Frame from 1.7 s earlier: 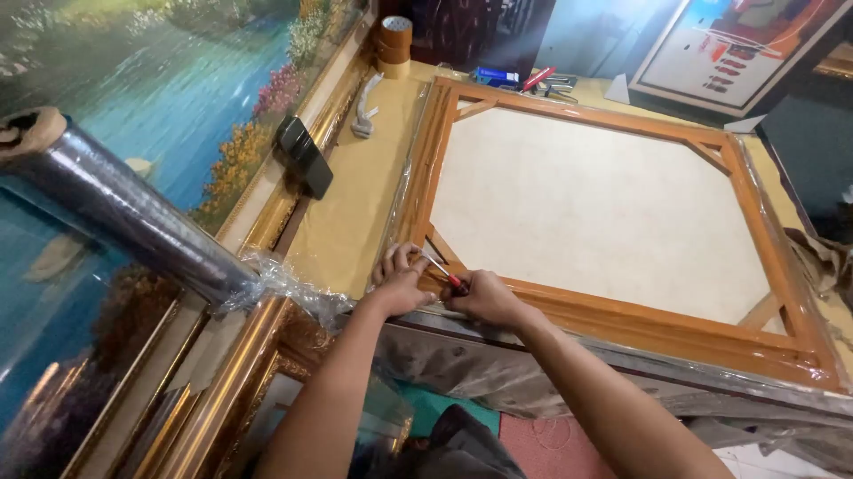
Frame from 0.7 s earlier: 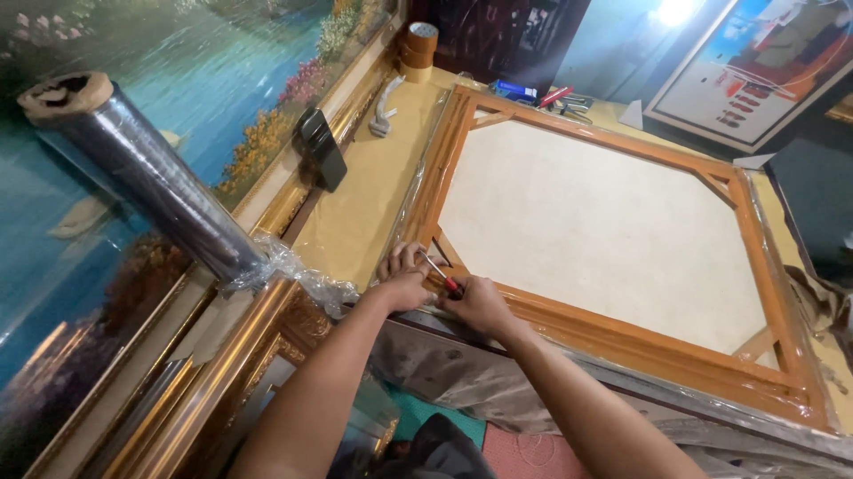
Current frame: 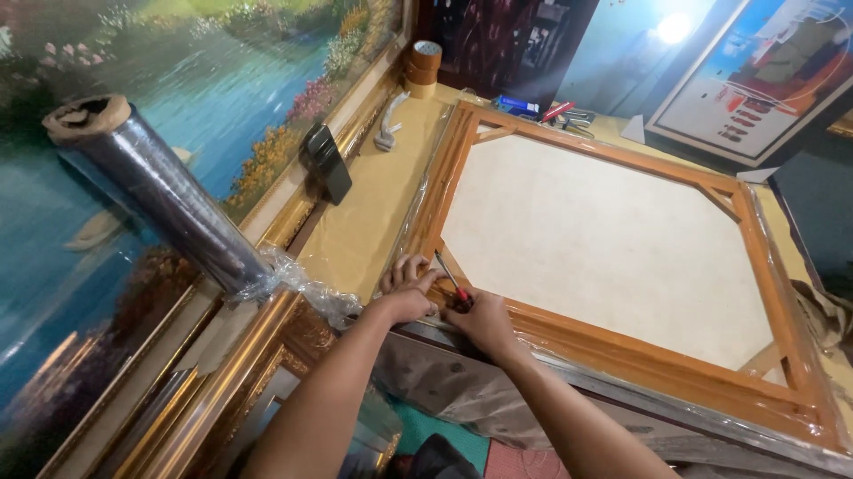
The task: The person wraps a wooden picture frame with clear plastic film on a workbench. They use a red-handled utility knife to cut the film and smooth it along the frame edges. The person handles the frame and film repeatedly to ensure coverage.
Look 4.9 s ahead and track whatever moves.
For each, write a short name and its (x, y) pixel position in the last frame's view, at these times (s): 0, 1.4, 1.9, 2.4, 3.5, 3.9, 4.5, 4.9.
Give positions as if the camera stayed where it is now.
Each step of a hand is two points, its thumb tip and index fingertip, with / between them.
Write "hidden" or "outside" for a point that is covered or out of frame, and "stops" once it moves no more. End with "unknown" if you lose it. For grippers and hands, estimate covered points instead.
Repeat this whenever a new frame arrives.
red-handled screwdriver-like tool: (461, 294) outside outside outside (619, 353) (474, 308) (460, 304) (443, 327)
left hand: (439, 308)/(443, 275) (846, 391)/(822, 436) outside (840, 391)/(843, 385) (506, 359)/(510, 350) (386, 345)/(396, 335) (404, 301)/(386, 283) (409, 295)/(384, 275)
right hand: (443, 312)/(453, 307) outside outside outside (620, 373)/(618, 369) (479, 325)/(476, 317) (452, 321)/(452, 315) (448, 334)/(438, 317)

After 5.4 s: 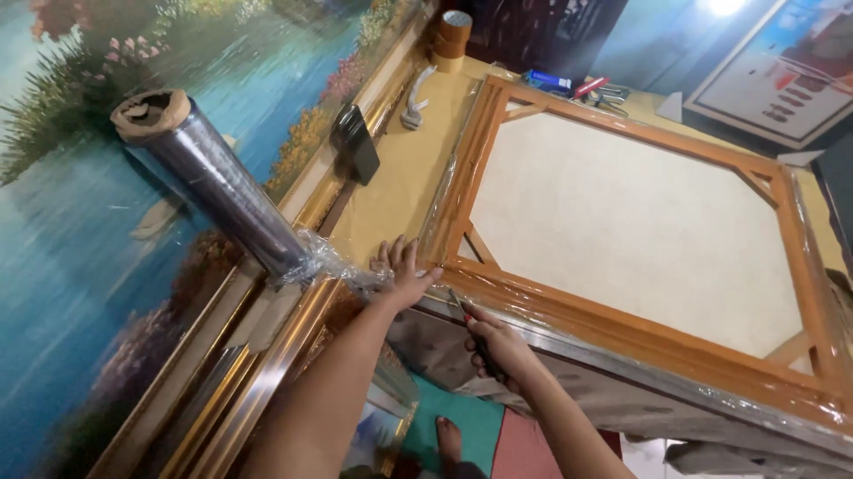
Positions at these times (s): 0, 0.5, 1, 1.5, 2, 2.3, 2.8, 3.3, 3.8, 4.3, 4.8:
red-handled screwdriver-like tool: (469, 319) (464, 324) (459, 323) (456, 314) (453, 314) (453, 312) (448, 311) (451, 311) (448, 312) (440, 321) (445, 327)
left hand: (441, 269)/(414, 239) (430, 265)/(415, 247) (428, 266)/(415, 248) (426, 265)/(414, 248) (426, 264)/(414, 245) (425, 267)/(415, 249) (422, 264)/(410, 246) (425, 266)/(414, 246) (424, 266)/(412, 247) (423, 264)/(414, 248) (437, 276)/(409, 244)
right hand: (474, 325)/(463, 301) (463, 320)/(461, 302) (460, 320)/(459, 300) (455, 313)/(455, 295) (454, 316)/(453, 297) (454, 313)/(449, 297) (444, 320)/(441, 298) (451, 318)/(453, 300) (451, 321)/(450, 302) (449, 314)/(432, 306) (444, 319)/(434, 316)

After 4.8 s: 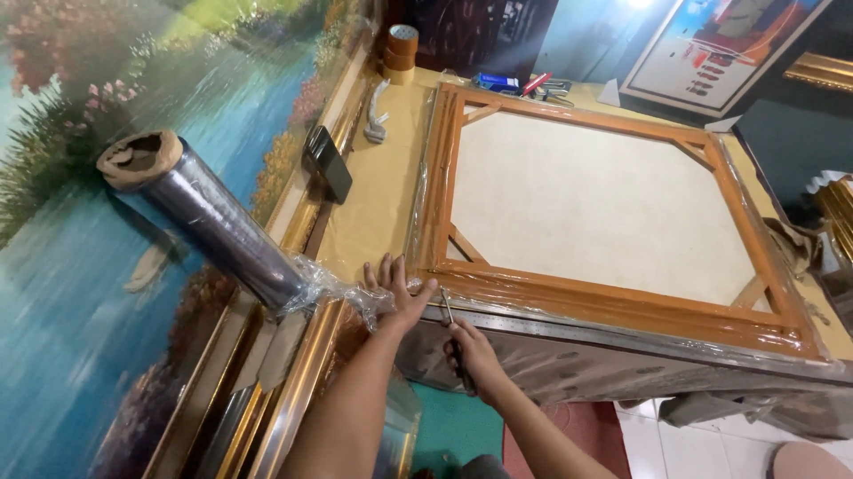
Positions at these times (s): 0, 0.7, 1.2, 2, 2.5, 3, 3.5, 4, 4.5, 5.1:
red-handled screwdriver-like tool: (453, 333) (458, 282) (447, 276) (447, 272) (438, 266) (445, 264) (445, 271) (445, 266) (448, 272) (455, 276)
right hand: (451, 325)/(440, 324) (449, 295)/(451, 287) (444, 286)/(456, 292) (442, 292)/(449, 286) (436, 292)/(447, 276) (437, 292)/(451, 276) (445, 290)/(450, 280) (440, 290)/(448, 277) (444, 293)/(447, 278) (455, 292)/(455, 280)

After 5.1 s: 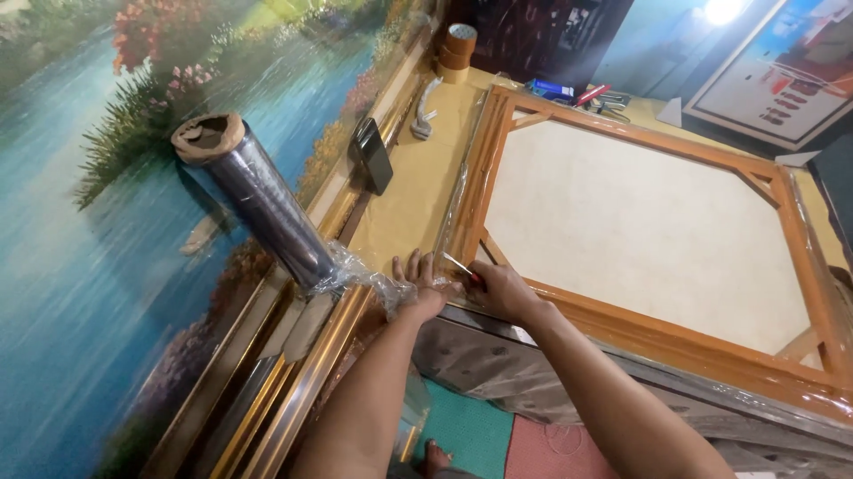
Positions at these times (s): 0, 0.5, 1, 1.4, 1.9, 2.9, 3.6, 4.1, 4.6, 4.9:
red-handled screwdriver-like tool: (473, 277) (473, 278) (487, 270) (488, 270) (490, 272) (491, 275) (490, 275) (492, 275) (493, 275) (518, 305)
left hand: (457, 288)/(427, 260) (456, 292)/(429, 261) (457, 293)/(429, 259) (454, 288)/(432, 255) (456, 294)/(461, 293) (455, 298)/(456, 293) (457, 292)/(460, 289) (454, 291)/(456, 287) (458, 287)/(448, 279) (485, 314)/(471, 305)
right hand: (471, 293)/(473, 282) (469, 297)/(474, 283) (469, 297)/(478, 284) (467, 294)/(479, 282) (473, 292)/(483, 285) (468, 294)/(480, 289) (469, 295)/(482, 289) (470, 296)/(482, 289) (470, 291)/(478, 284) (484, 305)/(491, 296)

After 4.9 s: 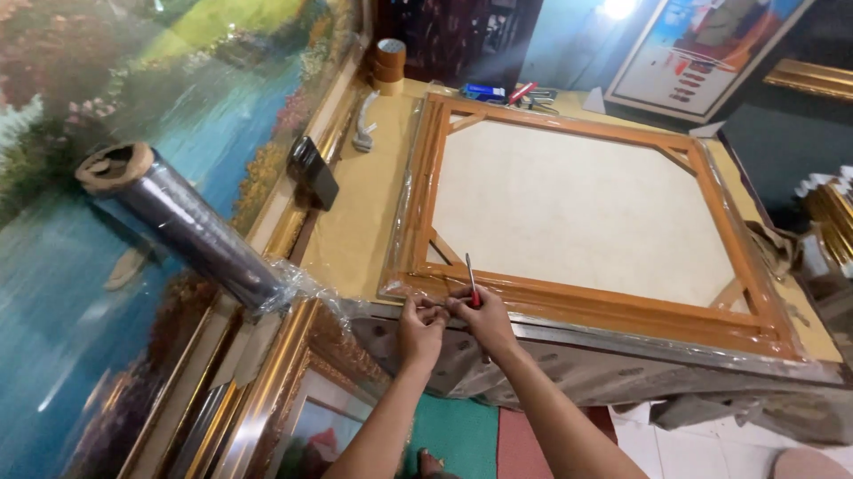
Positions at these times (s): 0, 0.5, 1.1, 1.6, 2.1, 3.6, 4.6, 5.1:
red-handled screwdriver-like tool: (476, 298) (606, 358) (805, 420) outside outside (433, 279) (423, 272) (421, 270)
left hand: (446, 312)/(433, 305) (562, 348)/(557, 335) (713, 345)/(706, 371) (805, 348)/(816, 355) (758, 302)/(768, 331) (393, 282)/(382, 273) unknown
right hand: (443, 303)/(450, 293) (569, 348)/(578, 346) (767, 387)/(768, 392) outside (835, 293)/(831, 298) (427, 292)/(433, 283) (433, 275)/(421, 274) (436, 269)/(424, 269)

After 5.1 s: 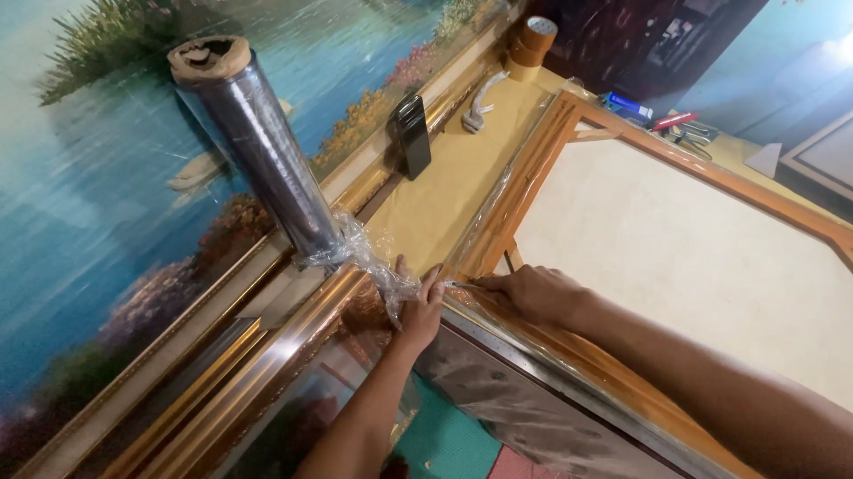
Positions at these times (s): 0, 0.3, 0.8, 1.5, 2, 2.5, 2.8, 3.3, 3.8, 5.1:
red-handled screwdriver-like tool: (477, 287) (477, 290) (483, 294) (481, 294) (478, 290) (478, 286) (481, 292) (481, 296) (480, 308) (439, 254)
right hand: (494, 294)/(481, 286) (490, 304)/(492, 307) (483, 300)/(476, 300) (482, 296)/(477, 299) (487, 296)/(483, 298) (486, 294)/(485, 293) (479, 301)/(478, 301) (485, 301)/(500, 321) (476, 307)/(486, 324) (431, 278)/(444, 275)

